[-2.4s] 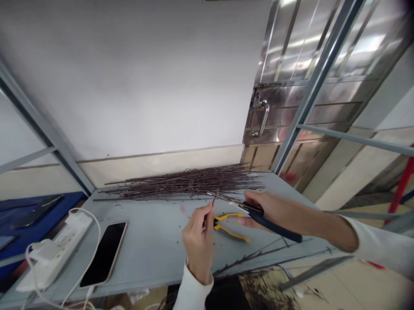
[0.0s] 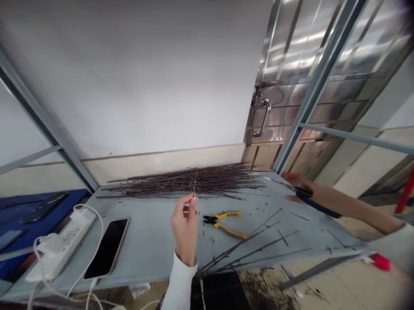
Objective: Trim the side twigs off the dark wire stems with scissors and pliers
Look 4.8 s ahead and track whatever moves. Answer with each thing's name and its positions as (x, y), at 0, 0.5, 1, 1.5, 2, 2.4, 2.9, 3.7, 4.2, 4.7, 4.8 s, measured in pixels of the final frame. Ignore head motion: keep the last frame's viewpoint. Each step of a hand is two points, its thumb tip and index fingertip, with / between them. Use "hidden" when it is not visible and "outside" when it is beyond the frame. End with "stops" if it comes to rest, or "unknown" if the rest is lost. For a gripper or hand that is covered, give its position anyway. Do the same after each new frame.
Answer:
yellow-handled pliers: (223, 223) (223, 223) (220, 220) (229, 202) (229, 203) (227, 203) (226, 204) (219, 198) (222, 208) (224, 202) (223, 200)
single dark wire stem: (194, 193) (195, 192) (198, 197) (198, 198) (200, 200) (200, 201) (204, 204) (202, 204) (204, 204) (207, 203) (207, 203)
left hand: (194, 199)/(193, 197) (194, 199)/(194, 196) (197, 203)/(197, 200) (197, 204)/(198, 202) (197, 206)/(199, 203) (197, 205)/(199, 203) (201, 208)/(205, 207) (203, 206)/(205, 210) (201, 205)/(206, 209) (206, 207)/(208, 208) (208, 206)/(209, 209)

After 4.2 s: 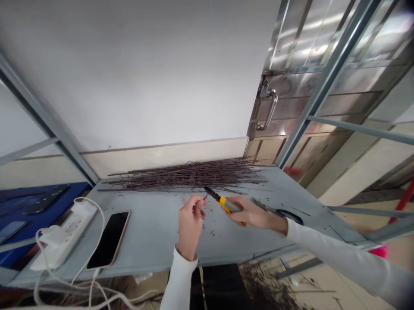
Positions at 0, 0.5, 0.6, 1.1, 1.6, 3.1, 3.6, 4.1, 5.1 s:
yellow-handled pliers: (224, 205) (227, 198) (226, 196) (232, 203) (235, 211) (243, 208) (236, 206) (239, 214) (237, 216)
single dark wire stem: (204, 198) (207, 198) (208, 198) (210, 198) (213, 200) (219, 202) (216, 203) (217, 202) (213, 206)
left hand: (201, 200)/(207, 203) (207, 201)/(209, 203) (209, 201)/(210, 204) (209, 202)/(211, 206) (212, 202)/(215, 204) (217, 204)/(223, 205) (214, 204)/(221, 212) (214, 203)/(222, 207) (214, 206)/(215, 217)
right hand: (231, 218)/(230, 216) (234, 212)/(230, 205) (237, 208)/(232, 198) (237, 215)/(235, 210) (242, 223)/(234, 218) (247, 221)/(237, 210) (242, 213)/(238, 204) (246, 226)/(235, 214) (245, 222)/(243, 214)

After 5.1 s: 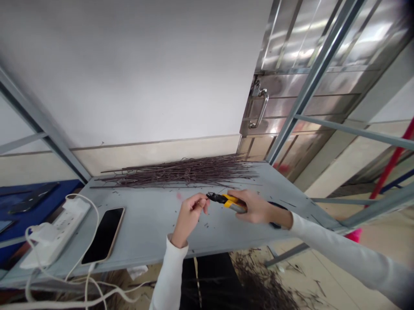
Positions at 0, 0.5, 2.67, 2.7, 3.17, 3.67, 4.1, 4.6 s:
yellow-handled pliers: (228, 202) (230, 213) (242, 209) (242, 209) (241, 209) (239, 207) (353, 146) (372, 177)
single dark wire stem: (207, 199) (209, 201) (212, 199) (212, 199) (213, 200) (212, 200) (198, 200) (198, 198)
left hand: (208, 199)/(209, 209) (209, 201)/(212, 209) (205, 204)/(213, 201) (205, 204)/(213, 201) (204, 205)/(215, 201) (207, 203)/(214, 202) (196, 202)/(200, 202) (199, 200)/(202, 200)
right hand: (237, 213)/(235, 206) (243, 231)/(234, 223) (255, 224)/(245, 221) (255, 224)/(243, 218) (252, 223)/(239, 216) (245, 221)/(239, 216) (317, 165)/(324, 157) (325, 175)/(334, 169)

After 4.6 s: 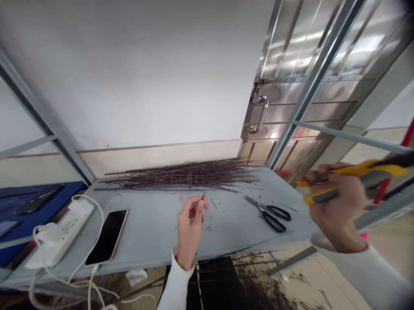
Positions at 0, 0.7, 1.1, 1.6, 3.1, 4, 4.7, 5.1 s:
yellow-handled pliers: (359, 177) (227, 209) (232, 212) stops
single dark wire stem: (202, 199) (195, 201) (197, 202) (206, 209) hidden hidden hidden hidden
bunch of dark wire stems: (233, 261) (233, 261) (233, 261) (233, 261) (239, 266) (223, 220) (199, 241) (201, 229)
left hand: (203, 201)/(205, 201) (196, 202)/(198, 202) (199, 203)/(200, 203) (209, 206)/(209, 207) (221, 181)/(220, 177) (180, 254)/(183, 241) (179, 270)/(184, 265) (180, 260)/(183, 257)
right hand: (323, 178)/(332, 172) (233, 221)/(227, 207) (261, 192)/(261, 194) outside/(252, 291) (235, 260)/(223, 257) (224, 206)/(220, 209) (195, 238)/(190, 240) (193, 227)/(188, 234)

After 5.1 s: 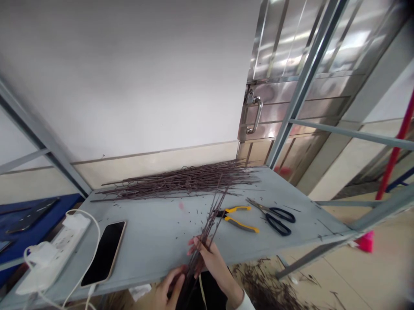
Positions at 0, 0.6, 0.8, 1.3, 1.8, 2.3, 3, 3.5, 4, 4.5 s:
bunch of dark wire stems: (202, 239) (194, 225) (193, 226) (193, 228) (194, 230) (190, 223) (187, 215) (188, 217) (190, 223) (192, 220)
left hand: (182, 274)/(185, 270) (189, 223)/(188, 224) (188, 215)/(189, 217) (191, 215)/(191, 215) (185, 210)/(185, 212) (191, 213)/(191, 211) (185, 207)/(180, 197) (187, 210)/(186, 205) (182, 209)/(185, 208) (188, 214)/(190, 212)
right hand: (194, 237)/(190, 244) (189, 213)/(185, 223) (188, 217)/(184, 226) (186, 227)/(183, 241) (199, 232)/(200, 240) (190, 222)/(192, 228) (189, 212)/(188, 215) (189, 219)/(186, 217) (186, 224)/(187, 225) (191, 216)/(191, 217)

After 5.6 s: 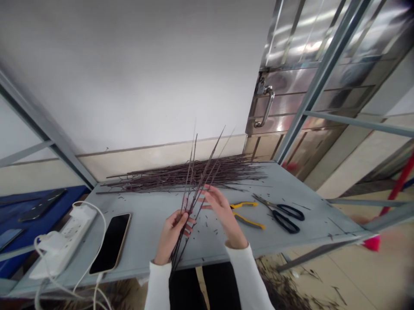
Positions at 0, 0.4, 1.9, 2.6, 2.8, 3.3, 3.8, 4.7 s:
dark-handled scissors: (279, 212) (279, 212) (278, 208) (289, 210) (294, 209) (254, 226) (237, 230) (241, 193)
bunch of dark wire stems: (190, 213) (191, 212) (194, 200) (189, 198) (189, 198) (184, 196) (186, 198) (192, 199)
left hand: (189, 213)/(189, 215) (192, 216)/(193, 214) (202, 201)/(200, 203) (197, 198)/(196, 200) (196, 197)/(195, 199) (191, 193)/(191, 199) (193, 196)/(193, 199) (199, 197)/(198, 200)
right hand: (206, 192)/(205, 186) (196, 211)/(197, 211) (278, 214)/(280, 208) (292, 216)/(297, 209) (292, 212)/(302, 207) (252, 232)/(259, 224) (234, 235)/(240, 228) (237, 199)/(237, 200)

